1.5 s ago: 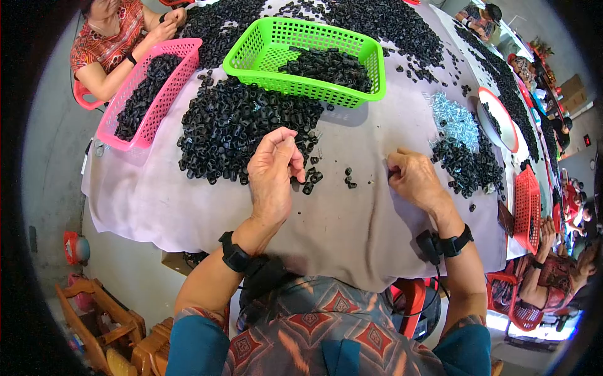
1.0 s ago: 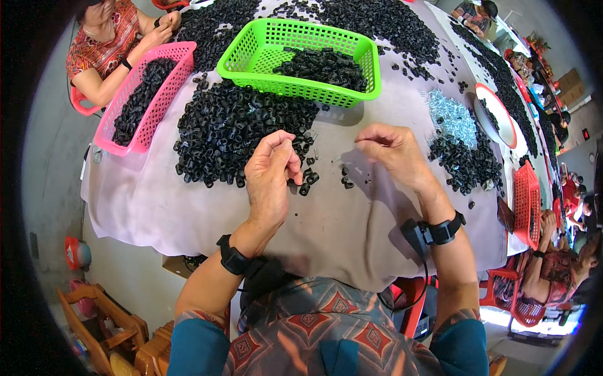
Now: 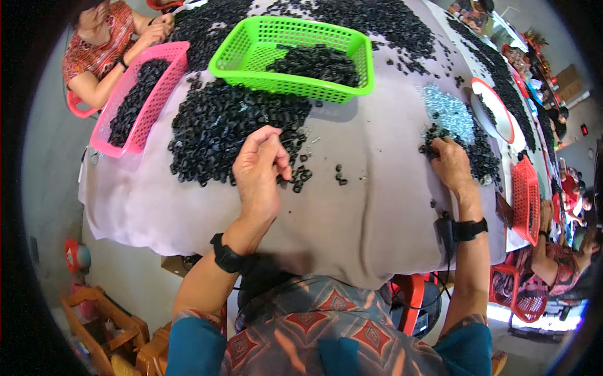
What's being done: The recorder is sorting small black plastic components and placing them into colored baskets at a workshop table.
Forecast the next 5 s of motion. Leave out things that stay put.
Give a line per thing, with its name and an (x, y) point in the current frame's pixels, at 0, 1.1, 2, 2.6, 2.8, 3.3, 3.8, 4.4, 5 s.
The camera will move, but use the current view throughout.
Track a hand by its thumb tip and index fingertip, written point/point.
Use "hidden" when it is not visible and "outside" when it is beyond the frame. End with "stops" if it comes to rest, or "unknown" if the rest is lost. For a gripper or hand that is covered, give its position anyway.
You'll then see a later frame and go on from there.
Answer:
small black plastic clip: hidden (410, 147) (373, 158) (389, 171) (389, 171) (386, 164) (364, 171) (352, 180) (340, 178)
left hand: (273, 137)/(280, 131) (279, 139)/(286, 135) (277, 141)/(283, 135) (280, 142)/(286, 136) (283, 142)/(290, 138) (303, 153)/(308, 150) (311, 159)/(315, 156) (331, 177)/(337, 168) (333, 180)/(336, 172)
right hand: (439, 159)/(436, 148) (421, 151)/(418, 148) (376, 164)/(375, 154) (380, 145)/(383, 142) (382, 151)/(382, 151) (394, 172)/(391, 166) (374, 174)/(370, 165) (356, 182)/(350, 160) (352, 184)/(345, 169)

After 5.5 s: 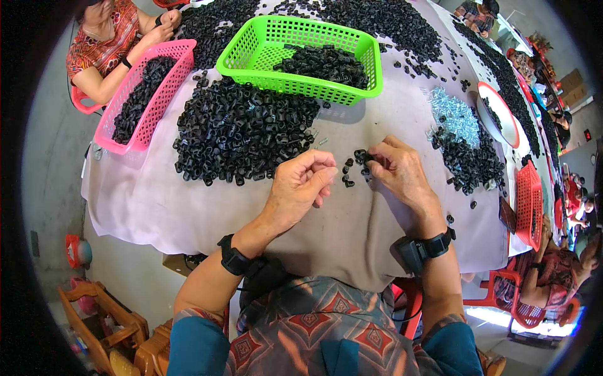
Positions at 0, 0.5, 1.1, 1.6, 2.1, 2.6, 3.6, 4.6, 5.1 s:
black plastic buckle frame: (369, 158) (355, 167) (333, 164) (304, 140) (321, 152) (327, 157) (320, 152) (334, 162) (330, 163)
small black plastic clip: hidden hidden hidden hidden hidden hidden hidden (363, 168) (342, 165)
small metal spring pin: hidden hidden hidden (318, 142) (331, 152) (333, 155) hidden hidden hidden
left hand: (332, 172)/(335, 167) (334, 170)/(339, 162) (332, 171)/(335, 160) (300, 147)/(304, 138) (316, 157)/(321, 148) (321, 160)/(328, 154) (315, 155)/(322, 150) (328, 165)/(334, 158) (328, 167)/(334, 161)
right hand: (377, 164)/(375, 155) (365, 174)/(361, 161) (346, 175)/(344, 161) (334, 147)/(330, 145) (343, 150)/(336, 144) (343, 154)/(338, 150) (341, 157)/(339, 145) (374, 177)/(370, 172) (346, 170)/(345, 163)

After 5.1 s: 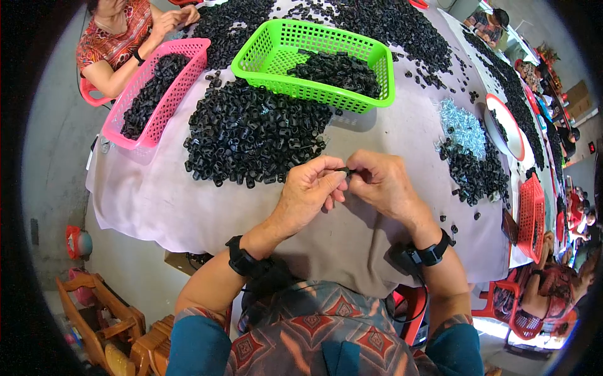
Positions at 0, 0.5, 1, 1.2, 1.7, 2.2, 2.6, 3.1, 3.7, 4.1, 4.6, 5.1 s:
right hand: (356, 177)/(356, 170) (357, 174)/(355, 167) (352, 180)/(354, 174) (352, 180)/(353, 176) (355, 174)/(349, 164) (354, 177)/(347, 170) (350, 179)/(344, 176) (357, 170)/(349, 169) (354, 172)/(347, 169) (353, 171)/(345, 168) (352, 173)/(352, 173) (352, 173)/(351, 175)

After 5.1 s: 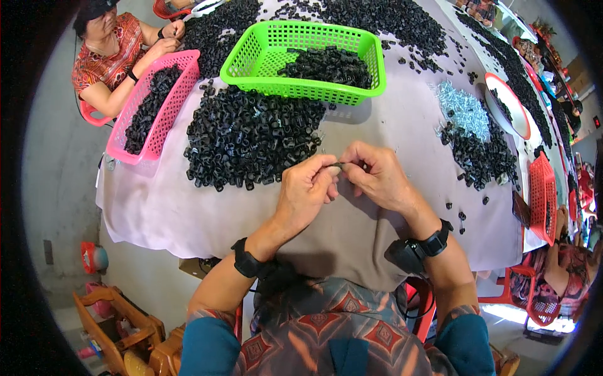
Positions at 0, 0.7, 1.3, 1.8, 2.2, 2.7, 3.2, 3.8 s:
black plastic buckle frame: (336, 164) (343, 179) hidden hidden hidden hidden hidden hidden
small black plastic clip: (343, 165) (347, 180) hidden hidden hidden hidden hidden hidden
left hand: (333, 171)/(338, 165) (344, 186)/(350, 175) (330, 173)/(333, 141) (329, 166)/(335, 154) (326, 160)/(329, 151) (326, 159)/(329, 150) (327, 162)/(331, 153) (327, 165)/(331, 156)
right hand: (349, 166)/(349, 168) (346, 180)/(339, 187) (364, 108)/(369, 138) (338, 289)/(353, 291) (318, 286)/(323, 283) (319, 293)/(321, 288) (316, 298)/(314, 293) (318, 304)/(312, 296)

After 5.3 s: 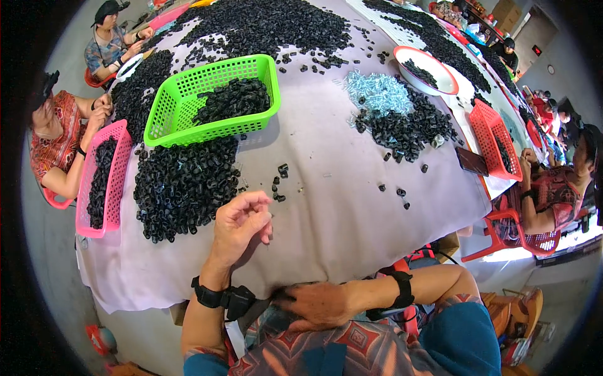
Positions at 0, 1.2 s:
left hand: (268, 214)/(270, 201) (287, 214)/(290, 205)
right hand: (292, 323)/(291, 303) (343, 171)/(340, 166)

